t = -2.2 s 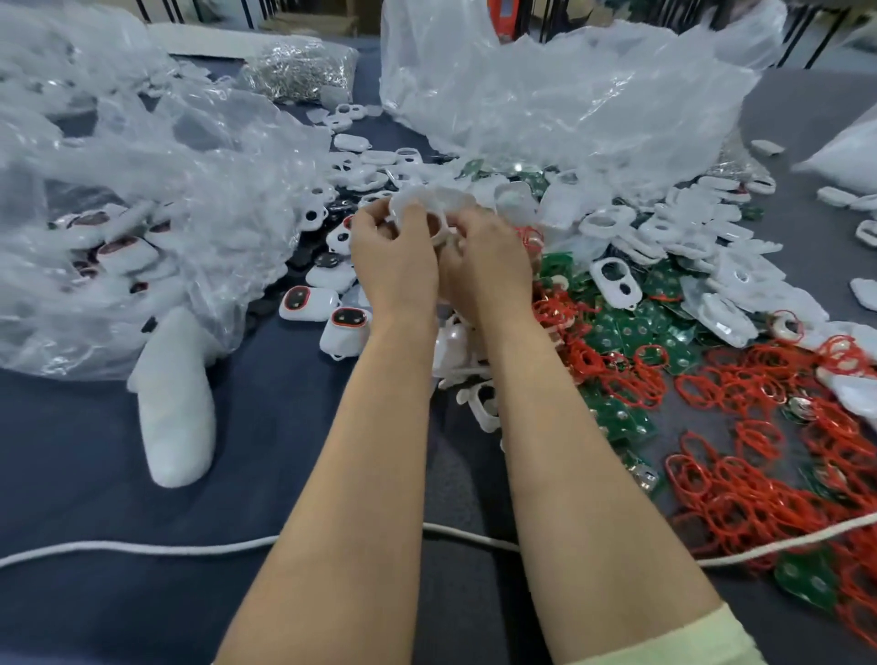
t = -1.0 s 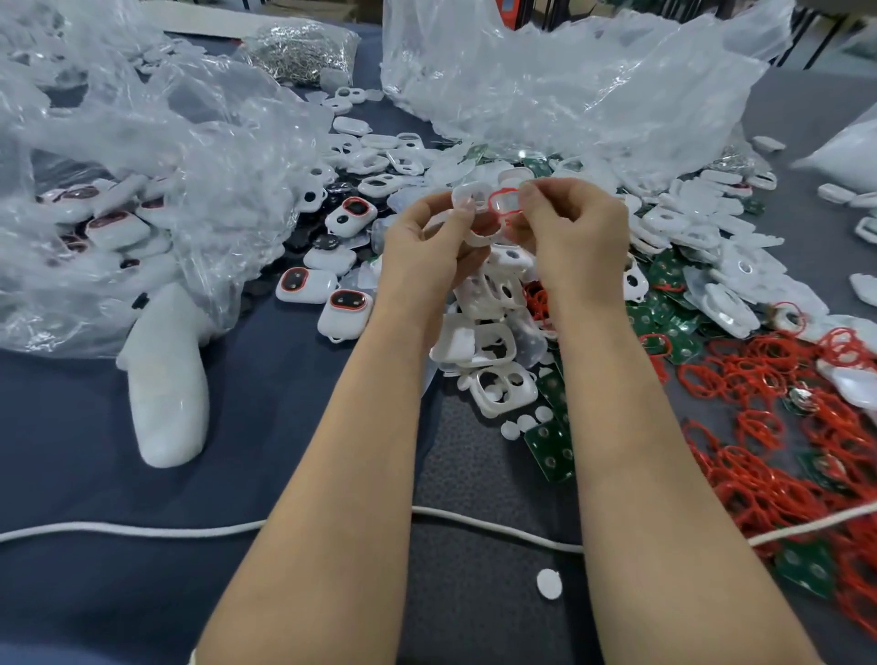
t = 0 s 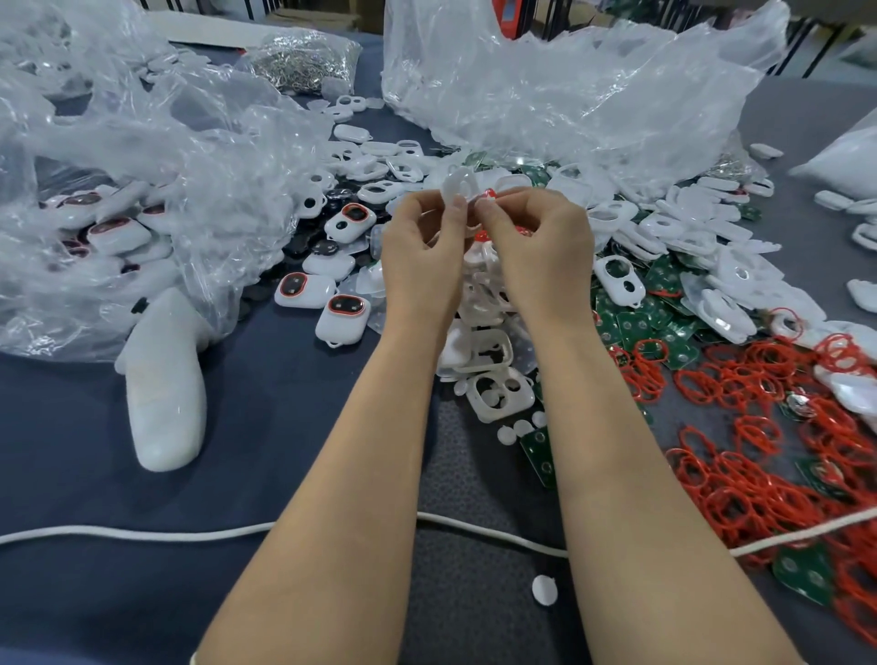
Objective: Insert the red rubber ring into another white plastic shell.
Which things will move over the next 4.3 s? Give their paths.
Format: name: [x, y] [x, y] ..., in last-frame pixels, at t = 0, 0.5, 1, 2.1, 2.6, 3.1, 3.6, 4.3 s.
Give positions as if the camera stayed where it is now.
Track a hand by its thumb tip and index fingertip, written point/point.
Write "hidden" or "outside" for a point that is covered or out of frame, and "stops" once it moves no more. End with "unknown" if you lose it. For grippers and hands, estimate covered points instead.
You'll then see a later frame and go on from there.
white plastic shell: [460, 195] [468, 192] [476, 198] [478, 206] [482, 202] [485, 199] [477, 207] [509, 202]
red rubber ring: [485, 197] [484, 207] [493, 216] [490, 218] [489, 215] [490, 214] [485, 215] [513, 222]
left hand: [459, 200]/[459, 205] [467, 211]/[466, 201] [471, 212]/[473, 210] [490, 225]/[484, 213] [476, 219]/[478, 202] [490, 231]/[482, 202] [478, 224]/[481, 209] [492, 221]/[495, 216]
right hand: [480, 198]/[478, 211] [492, 196]/[485, 198] [507, 207]/[503, 206] [508, 210]/[505, 215] [503, 205]/[488, 213] [506, 213]/[490, 216] [496, 209]/[494, 209] [510, 223]/[496, 258]

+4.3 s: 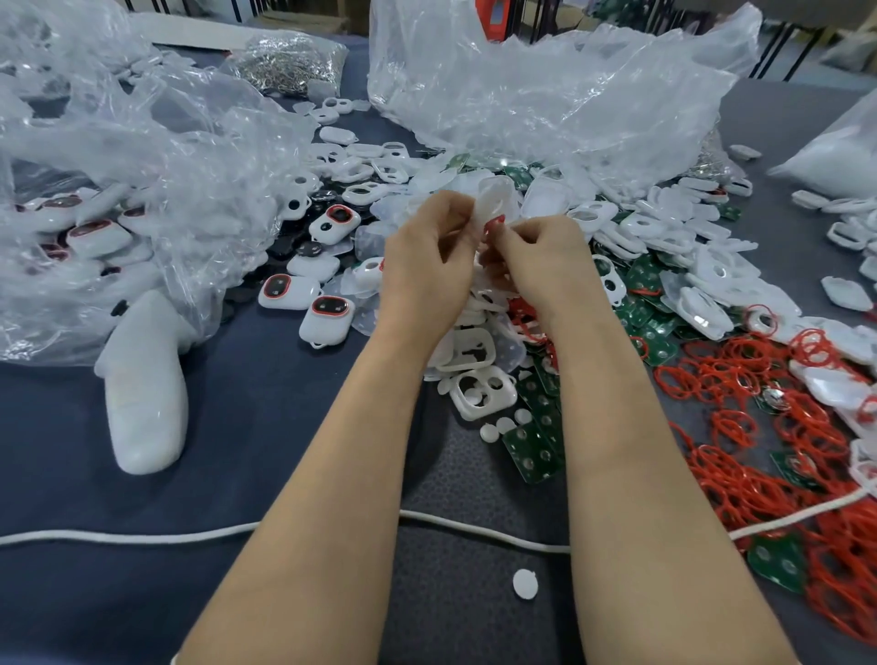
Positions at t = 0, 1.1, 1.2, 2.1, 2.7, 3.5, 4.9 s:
white plastic shell: [491, 203] [467, 198] [468, 198] [461, 214] [458, 216] [435, 214] [443, 218]
red rubber ring: [495, 224] [482, 217] [484, 217] [476, 228] [472, 225] [451, 228] [458, 231]
left hand: [474, 222]/[477, 218] [458, 221]/[462, 213] [463, 221]/[464, 214] [461, 224]/[458, 222] [462, 224]/[451, 227] [438, 223]/[428, 227] [448, 217]/[437, 219]
right hand: [492, 224]/[478, 258] [489, 214]/[491, 215] [490, 212]/[490, 217] [482, 216]/[480, 223] [481, 219]/[479, 222] [459, 212]/[459, 216] [471, 212]/[469, 217]

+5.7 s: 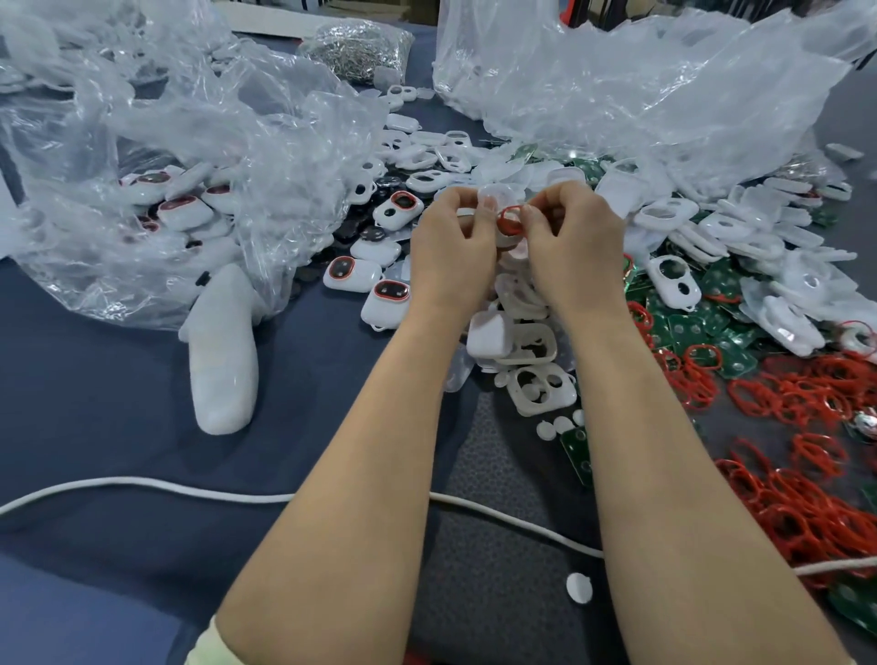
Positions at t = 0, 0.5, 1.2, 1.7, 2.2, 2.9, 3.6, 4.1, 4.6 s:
white plastic shell: [503, 214] [488, 214] [485, 210] [490, 202] [490, 200] [494, 184] [310, 196] [362, 176] [296, 176]
red rubber ring: [511, 219] [498, 224] [499, 225] [499, 216] [498, 212] [408, 207] [324, 203] [369, 187] [311, 184]
left hand: [486, 197]/[492, 206] [474, 202]/[485, 209] [490, 223]/[481, 214] [484, 214]/[483, 196] [485, 207]/[486, 192] [480, 173]/[485, 199] [303, 196]/[315, 209] [357, 192]/[374, 189] [304, 185]/[302, 189]
right hand: [530, 200]/[528, 207] [516, 204]/[515, 206] [512, 205]/[513, 207] [506, 201]/[503, 205] [510, 201]/[502, 207] [482, 190]/[492, 200] [374, 230]/[370, 223] [446, 195]/[433, 187] [385, 220]/[371, 213]

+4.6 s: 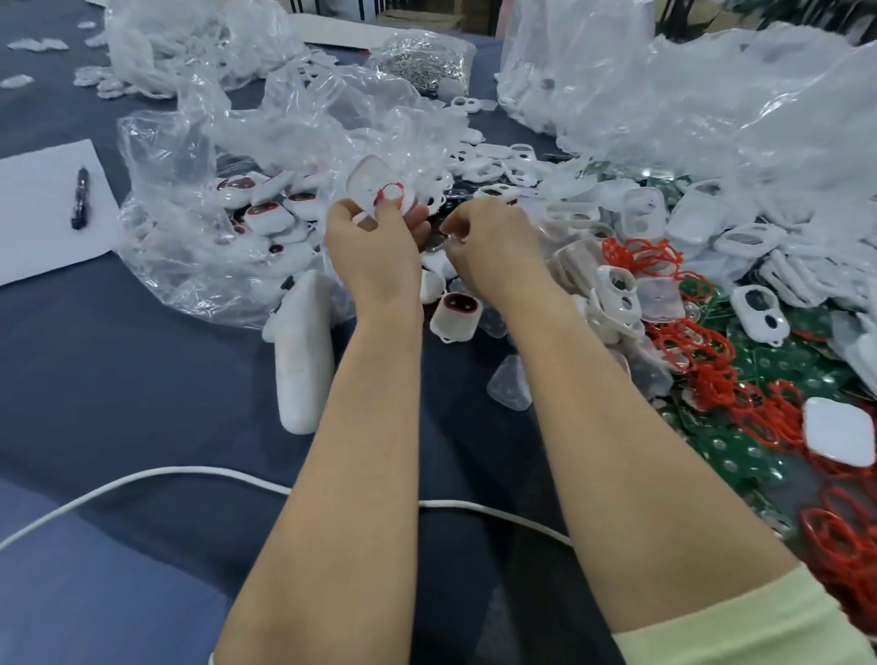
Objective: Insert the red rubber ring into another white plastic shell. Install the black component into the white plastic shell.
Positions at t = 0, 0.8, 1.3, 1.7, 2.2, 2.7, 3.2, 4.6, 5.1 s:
white plastic shell: [380, 188] [519, 172] [588, 226] [593, 215] [605, 227] [630, 228] [625, 240] [639, 225] [639, 229]
red rubber ring: [392, 196] [531, 187] [600, 217] [598, 207] hidden hidden hidden [645, 209] [643, 215]
black oval component: hidden [571, 192] [639, 209] [645, 210] [632, 221] [631, 221] [623, 228] [645, 209] [643, 215]
left hand: [386, 197]/[384, 201] [509, 173]/[526, 189] [593, 224]/[592, 226] [580, 213]/[594, 219] [599, 239]/[614, 220] [612, 235]/[622, 226] [612, 225]/[616, 232] [595, 225]/[602, 200] [618, 224]/[617, 218]
right hand: [456, 232]/[441, 224] [579, 186]/[576, 192] [639, 223]/[658, 203] [647, 219]/[653, 210] [647, 214]/[642, 206] [631, 219]/[646, 213] [631, 224]/[632, 219] [650, 224]/[646, 220] [656, 222]/[646, 223]

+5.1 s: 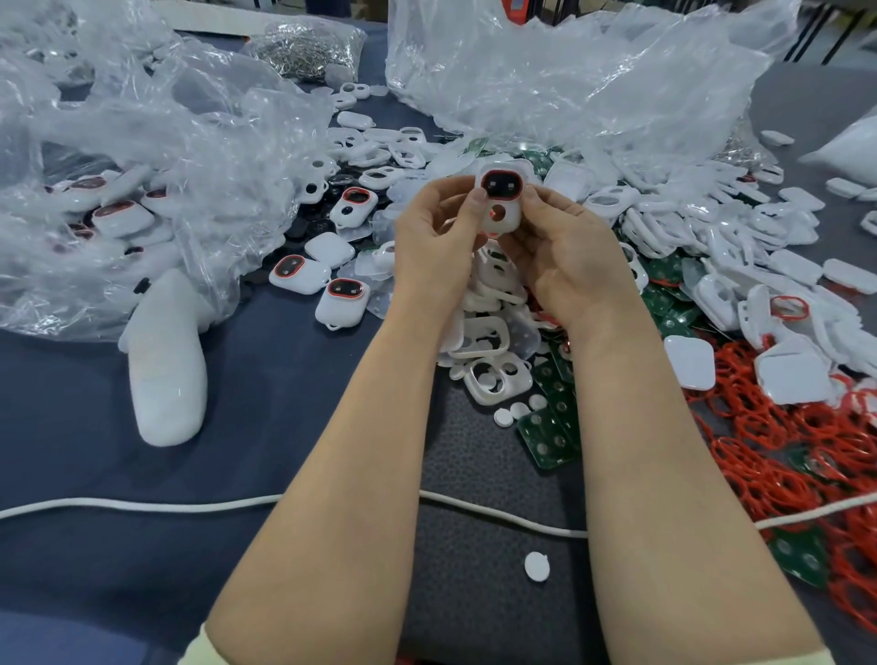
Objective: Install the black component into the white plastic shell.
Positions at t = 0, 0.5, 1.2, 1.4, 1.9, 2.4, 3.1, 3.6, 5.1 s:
white plastic shell: [500, 197] [485, 212] [491, 195] [497, 201] [495, 212] [495, 217] [493, 213] [494, 213] [466, 192]
red rubber ring: [502, 184] [478, 197] [482, 177] [493, 185] [495, 193] [494, 199] [494, 198] [496, 194] hidden
black oval component: [502, 184] [479, 197] [518, 184] [518, 178] [498, 194] [495, 203] [496, 202] [496, 197] [465, 181]
left hand: [480, 195]/[480, 188] [482, 199]/[472, 201] [471, 182]/[479, 192] [478, 184]/[481, 189] [487, 191]/[486, 198] [484, 201]/[484, 197] [484, 198]/[483, 206] [483, 197]/[491, 190] [465, 189]/[467, 193]
right hand: [515, 190]/[503, 191] [489, 188]/[484, 196] [522, 199]/[513, 173] [514, 192]/[516, 184] [505, 186]/[501, 191] [500, 191]/[496, 193] [498, 193]/[509, 194] [506, 193]/[492, 194] [501, 194]/[485, 179]

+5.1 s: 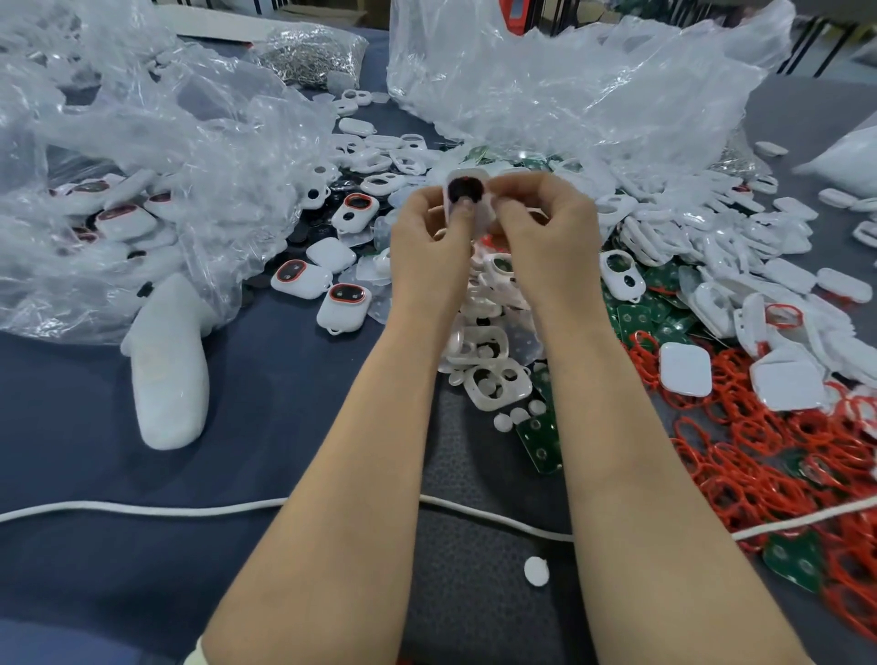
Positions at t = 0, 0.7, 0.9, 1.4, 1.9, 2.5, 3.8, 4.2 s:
white plastic shell: [467, 200] [506, 204] [498, 210] [474, 203] [467, 214] [470, 213] [483, 216] [487, 222]
black oval component: [466, 189] [505, 185] [499, 196] [477, 212] [498, 192] [499, 194] [481, 207] [485, 211]
left hand: [466, 197]/[468, 201] [499, 197]/[501, 200] [487, 194]/[496, 209] [460, 185]/[477, 209] [455, 202]/[462, 217] [459, 201]/[466, 207] [472, 204]/[478, 209] [474, 207]/[482, 216]
right hand: [502, 202]/[486, 187] [513, 179]/[499, 189] [507, 188]/[489, 195] [474, 214]/[487, 204] [515, 207]/[505, 191] [507, 191]/[508, 179] [494, 197]/[509, 198] [494, 209]/[494, 203]

